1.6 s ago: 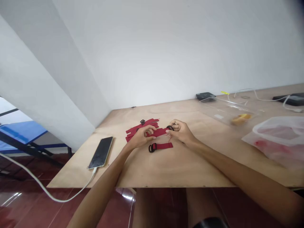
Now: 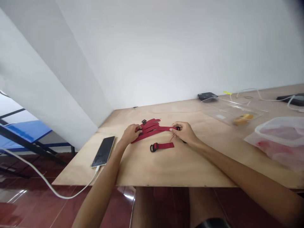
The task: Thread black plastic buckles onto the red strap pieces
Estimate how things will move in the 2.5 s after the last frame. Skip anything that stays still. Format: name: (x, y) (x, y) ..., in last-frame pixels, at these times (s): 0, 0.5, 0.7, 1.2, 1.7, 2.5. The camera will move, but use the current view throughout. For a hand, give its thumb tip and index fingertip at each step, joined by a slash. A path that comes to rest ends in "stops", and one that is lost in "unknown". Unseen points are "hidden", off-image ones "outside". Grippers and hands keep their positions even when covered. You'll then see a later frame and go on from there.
black plastic slider buckle: (138, 130) (140, 131) (141, 129) (153, 126) (154, 126) (161, 132)
black plastic loop buckle: (178, 129) (178, 128) (178, 128) (177, 127) (176, 129) (171, 133)
left hand: (141, 131)/(142, 129) (142, 132)/(143, 130) (143, 130)/(144, 126) (154, 129)/(154, 123) (155, 130)/(154, 124) (162, 135)/(161, 130)
right hand: (172, 130)/(172, 129) (171, 130)/(171, 130) (170, 129)/(171, 129) (170, 128)/(170, 128) (169, 129)/(167, 128) (165, 136)/(160, 130)

